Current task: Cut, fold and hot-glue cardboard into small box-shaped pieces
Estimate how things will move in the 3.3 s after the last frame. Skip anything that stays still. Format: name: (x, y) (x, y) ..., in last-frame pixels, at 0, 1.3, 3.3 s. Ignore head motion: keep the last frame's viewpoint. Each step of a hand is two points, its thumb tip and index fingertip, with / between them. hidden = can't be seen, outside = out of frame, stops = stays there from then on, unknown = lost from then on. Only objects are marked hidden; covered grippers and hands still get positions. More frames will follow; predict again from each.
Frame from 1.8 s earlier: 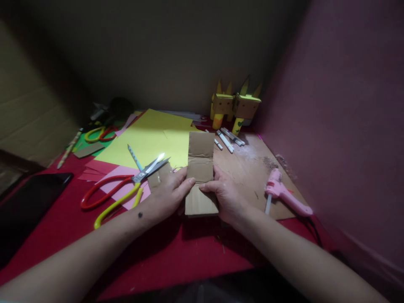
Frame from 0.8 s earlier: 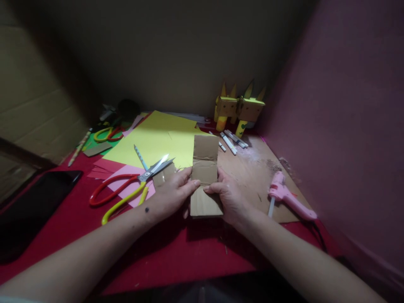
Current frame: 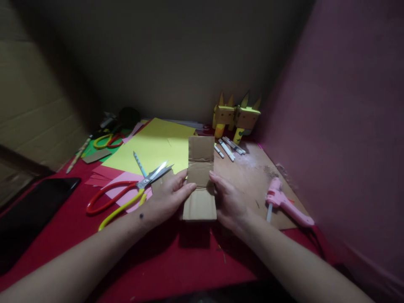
stack of creased brown cardboard strips: (200, 178) (201, 180) (214, 182)
left hand: (201, 184)/(205, 174) (201, 187)/(200, 180) (221, 227)/(221, 181)
right hand: (207, 173)/(199, 175) (203, 178)/(199, 173) (217, 164)/(209, 176)

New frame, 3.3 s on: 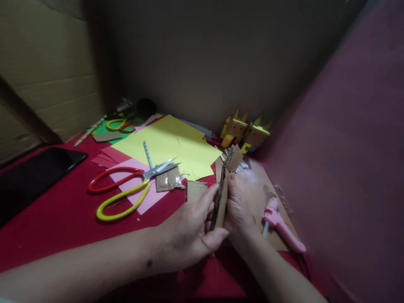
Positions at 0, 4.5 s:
stack of creased brown cardboard strips: (223, 187) (241, 176)
large scissors with red and yellow handles: (146, 176) (182, 210)
left hand: (226, 231)/(230, 188) (183, 251)/(194, 209)
right hand: (229, 171)/(218, 181) (252, 163)/(240, 164)

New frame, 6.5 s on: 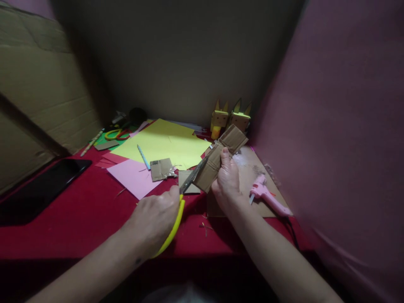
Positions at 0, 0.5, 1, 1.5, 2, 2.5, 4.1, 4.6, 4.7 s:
large scissors with red and yellow handles: (181, 194) (184, 190) (186, 190) (188, 185) (189, 184) (190, 181) hidden (192, 179) (191, 175)
left hand: (166, 206)/(172, 206) (171, 206)/(176, 193) (170, 199)/(175, 197) (178, 196)/(182, 187) (175, 192)/(180, 189) (179, 193)/(184, 184) unknown
right hand: (226, 147)/(217, 150) (225, 147)/(218, 149) (225, 149)/(217, 150) (221, 149)/(217, 149) stops

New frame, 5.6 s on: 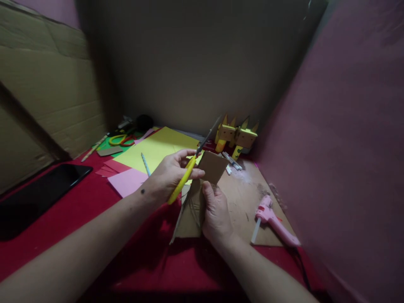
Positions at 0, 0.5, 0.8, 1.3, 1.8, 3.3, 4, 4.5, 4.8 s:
stack of creased brown cardboard strips: (201, 194) (195, 196) (194, 205) (200, 207) (200, 210) (213, 200) (224, 192) stops
large scissors with red and yellow handles: (194, 158) (181, 159) (179, 161) (182, 163) (176, 165) (179, 185) (171, 218) (180, 214) (190, 212)
left hand: (208, 175)/(202, 157) (199, 177)/(193, 153) (197, 176)/(194, 158) (198, 179)/(197, 165) (194, 183)/(191, 160) (183, 194)/(191, 177) (163, 223)/(171, 201) (173, 219)/(182, 194) (182, 220)/(189, 194)
right hand: (205, 181)/(199, 175) (204, 182)/(201, 171) (210, 181)/(200, 174) (212, 180)/(203, 189) (223, 183)/(207, 178) (238, 164)/(231, 163) (251, 161)/(246, 160) (249, 163)/(242, 164) (252, 164)/(247, 161)

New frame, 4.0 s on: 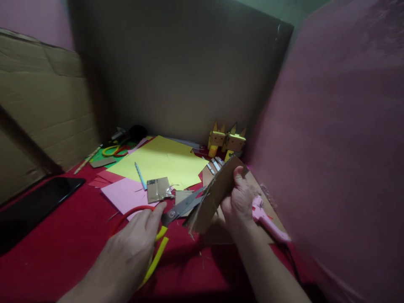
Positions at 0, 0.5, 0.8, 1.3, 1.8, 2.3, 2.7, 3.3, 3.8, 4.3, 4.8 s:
large scissors with red and yellow handles: (164, 223) (174, 219) (183, 216) (191, 215) (194, 210) (193, 210) (192, 208) (198, 205) (201, 202) (202, 198) hidden
left hand: (157, 228)/(164, 207) (167, 224)/(175, 200) (176, 225)/(182, 199) (180, 222)/(185, 198) (180, 219)/(189, 200) (182, 218)/(192, 208) (189, 215)/(190, 200) (183, 207)/(186, 202) (197, 205)/(188, 208) (188, 211)/(191, 198) unknown
right hand: (237, 163)/(233, 163) (235, 165)/(229, 167) (237, 166)/(234, 164) (236, 165)/(232, 165) (233, 167)/(229, 169) (231, 169)/(226, 170) (230, 168)/(227, 171) (228, 170)/(224, 170) (229, 171)/(226, 170) (226, 170)/(222, 169) (226, 172)/(223, 172)

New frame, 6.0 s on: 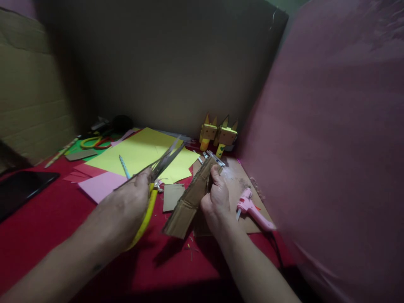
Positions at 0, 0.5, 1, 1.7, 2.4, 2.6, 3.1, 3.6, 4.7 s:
stack of creased brown cardboard strips: (193, 196) (194, 205) (181, 209) (173, 206) (204, 224) (210, 206) (202, 212) (216, 200) (186, 191)
large scissors with red and yellow handles: (153, 182) (159, 199) (160, 192) (137, 199) (85, 185) (78, 189) (82, 190) stops
left hand: (148, 189)/(155, 174) (166, 204)/(167, 197) (182, 210)/(177, 198) (165, 214)/(160, 202) (99, 184)/(86, 185) (88, 188)/(76, 193) (159, 204)/(159, 208) (131, 272)/(139, 269) (165, 213)/(165, 219)
right hand: (213, 165)/(208, 163) (209, 164)/(205, 169) (198, 167)/(193, 168) (177, 187)/(179, 179) (194, 193)/(190, 186) (207, 179)/(202, 178) (202, 184)/(197, 182) (215, 173)/(211, 173) (191, 167)/(194, 161)

